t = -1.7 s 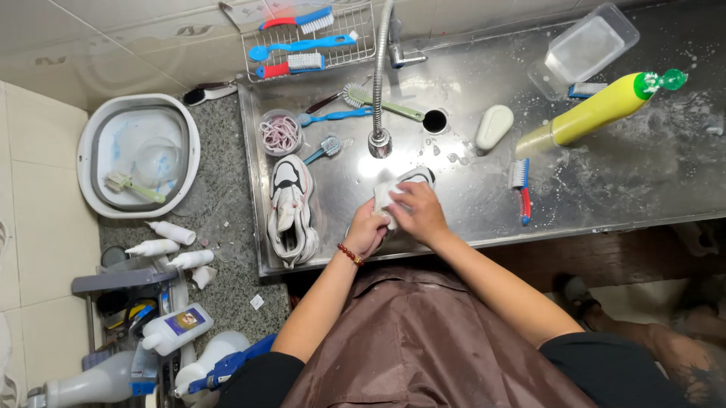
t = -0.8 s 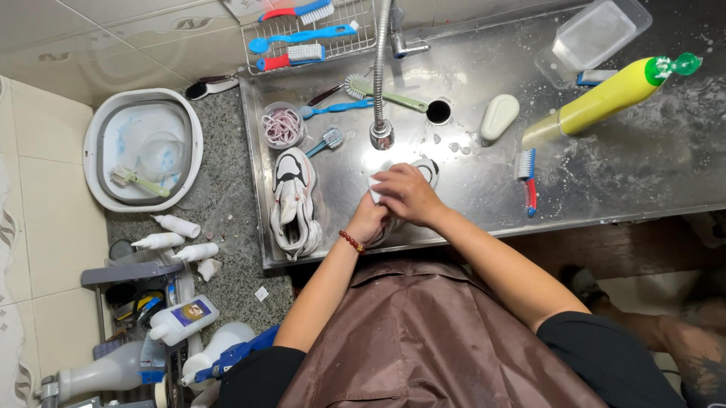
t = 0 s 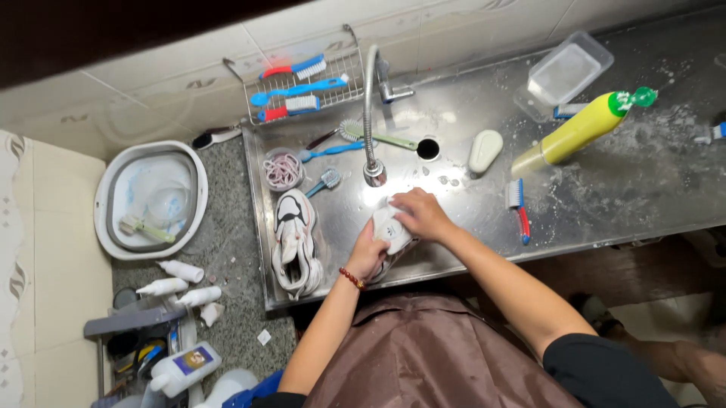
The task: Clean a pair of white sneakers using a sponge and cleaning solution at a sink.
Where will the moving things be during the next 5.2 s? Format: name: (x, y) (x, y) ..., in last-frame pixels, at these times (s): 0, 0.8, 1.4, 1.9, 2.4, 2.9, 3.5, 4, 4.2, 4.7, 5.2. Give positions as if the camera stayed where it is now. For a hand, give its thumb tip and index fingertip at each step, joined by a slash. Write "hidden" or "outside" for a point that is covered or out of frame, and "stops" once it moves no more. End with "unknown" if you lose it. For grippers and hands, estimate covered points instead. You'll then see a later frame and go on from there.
white sneaker with black and pink trim: (392, 232) (392, 234) (394, 231) (394, 233) (394, 230) (396, 226) (396, 224) (396, 220) stops
white rectangular sponge: (391, 211) (395, 211) (392, 214) (397, 213) (431, 215) (415, 225) (415, 226) (452, 228) stops
yellow bottle with green cap: (583, 129) (583, 129) (583, 129) (583, 129) (583, 129) (583, 129) (583, 129) (583, 129) (583, 129) (583, 129) (621, 126)
left hand: (388, 244)/(388, 210) (391, 238)/(394, 213) (393, 234)/(397, 217) (391, 237)/(394, 214) (390, 237)/(394, 215) (388, 236)/(393, 212) (384, 228)/(391, 211) (379, 221)/(383, 203) (382, 221)/(384, 203) (391, 220)/(389, 206) (390, 221)/(389, 210)
right hand: (397, 216)/(392, 204) (393, 212)/(396, 203) (390, 215)/(395, 209) (393, 212)/(400, 205) (441, 192)/(416, 195) (407, 232)/(408, 217) (411, 234)/(413, 220) (457, 213)/(451, 208) (461, 209)/(467, 217) (566, 148)/(636, 140) (601, 138)/(629, 113)

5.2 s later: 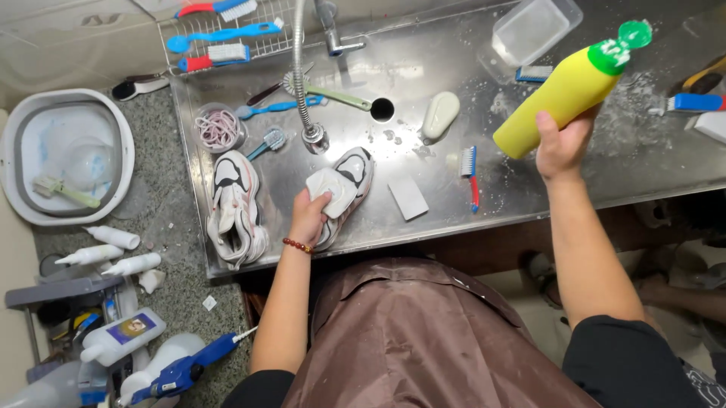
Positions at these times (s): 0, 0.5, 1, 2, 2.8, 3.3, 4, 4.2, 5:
white sneaker with black and pink trim: (339, 190) (329, 187) (319, 185) (323, 190) (329, 188) (321, 192) stops
white rectangular sponge: (407, 197) (407, 197) (407, 197) (407, 197) (395, 193) (349, 196) (349, 195) (336, 194) (342, 187)
yellow bottle with green cap: (558, 100) (438, 193) (450, 182) (518, 125) (531, 115) stops
left hand: (328, 193)/(329, 181) (323, 189)/(325, 175) (317, 189)/(319, 174) (318, 197)/(319, 175) (313, 189)/(322, 178) stops
right hand: (536, 112)/(566, 86) (426, 195)/(428, 166) (429, 184)/(420, 173) (505, 123)/(538, 102) (388, 201)/(405, 174) (334, 202)/(333, 180) (338, 201)/(336, 184) (333, 204)/(329, 188) (339, 202)/(335, 187)

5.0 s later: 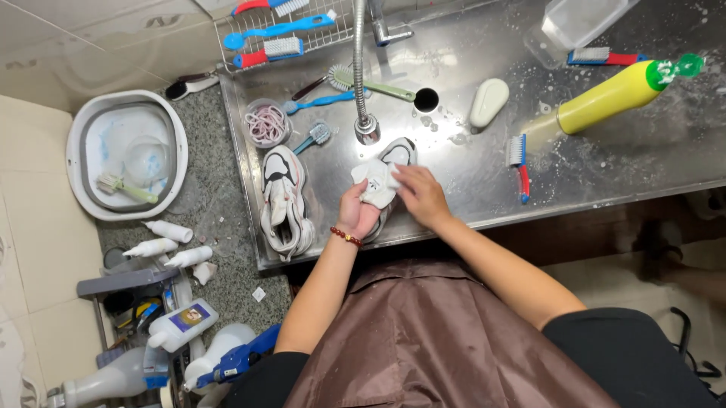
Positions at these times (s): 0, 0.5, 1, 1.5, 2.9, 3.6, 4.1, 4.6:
white sneaker with black and pink trim: (380, 181) (382, 185) (382, 181) (382, 176) (379, 180) (376, 181) (381, 183) (396, 186)
white rectangular sponge: (394, 178) (396, 183) (390, 194) (392, 197) (397, 171) (387, 189) (381, 187) (381, 195)
right hand: (400, 193)/(395, 178) (402, 194)/(396, 178) (395, 203)/(392, 186) (389, 202)/(388, 186) (399, 182)/(395, 167) (394, 197)/(386, 183) (393, 195)/(383, 182) (402, 205)/(389, 196)

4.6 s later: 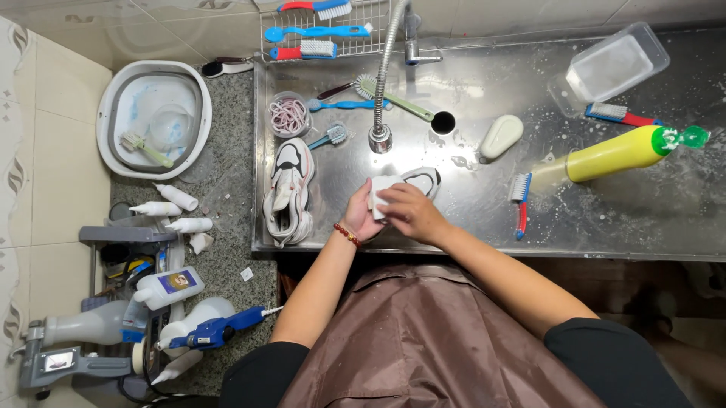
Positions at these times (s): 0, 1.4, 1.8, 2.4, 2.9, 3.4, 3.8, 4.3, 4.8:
white rectangular sponge: (380, 198) (394, 186) (388, 193) (399, 190) (398, 191) (410, 181) (397, 190) (391, 190) (391, 191)
left hand: (369, 179)/(394, 182) (367, 177)/(402, 182) (376, 179)/(403, 183) (380, 187)/(396, 183) (382, 187)/(398, 179) (394, 206)/(401, 181) (390, 219)/(400, 184) (387, 211)/(396, 176) (376, 200)/(386, 172)
right hand: (398, 213)/(387, 201) (403, 205)/(392, 193) (407, 206)/(397, 195) (400, 199)/(401, 182) (402, 198)/(403, 183) (405, 189)/(407, 176) (400, 198)/(396, 182) (395, 201)/(392, 187) (395, 205)/(393, 189)

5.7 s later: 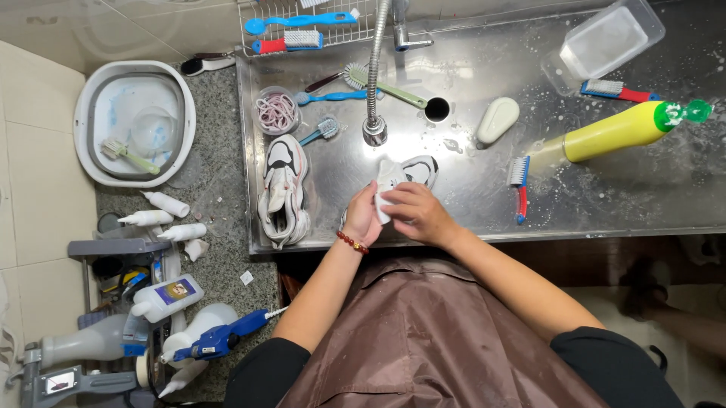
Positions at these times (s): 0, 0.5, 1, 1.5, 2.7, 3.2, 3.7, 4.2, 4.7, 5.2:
white rectangular sponge: (385, 204) (387, 198) (418, 194) (428, 188) (416, 190) (413, 177) (407, 177) (404, 185) (403, 192) (409, 193)
left hand: (372, 181)/(390, 181) (371, 178)/(392, 177) (392, 190)/(397, 193) (400, 187)/(404, 188) (378, 190)/(382, 190) (380, 192)/(392, 174) (376, 187)/(392, 172) (386, 180)/(399, 174) (367, 208)/(378, 185) (361, 213)/(374, 191)
right hand: (398, 219)/(389, 207) (400, 217)/(394, 202) (411, 197)/(421, 183) (420, 197)/(425, 190) (412, 193)/(418, 183) (405, 189)/(409, 177) (404, 192)/(405, 177) (404, 198)/(406, 184) (406, 210)/(403, 194) (412, 211)/(407, 195)

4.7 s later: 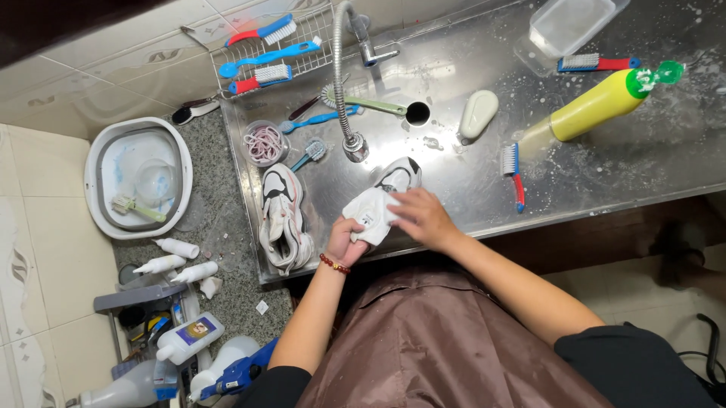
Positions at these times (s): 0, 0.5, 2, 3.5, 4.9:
white sneaker with black and pink trim: (375, 209) (373, 210) (383, 196) (390, 198) (390, 193)
white rectangular sponge: (391, 206) (397, 207) (416, 196) (433, 213) (419, 201)
left hand: (361, 226)/(369, 202) (356, 232)/(366, 209) (400, 231)/(392, 191) (415, 237)/(411, 202) (416, 225)/(411, 200)
right hand: (397, 223)/(392, 208) (403, 224)/(395, 209) (419, 195)/(416, 189) (430, 199)/(431, 197) (421, 198)/(424, 199)

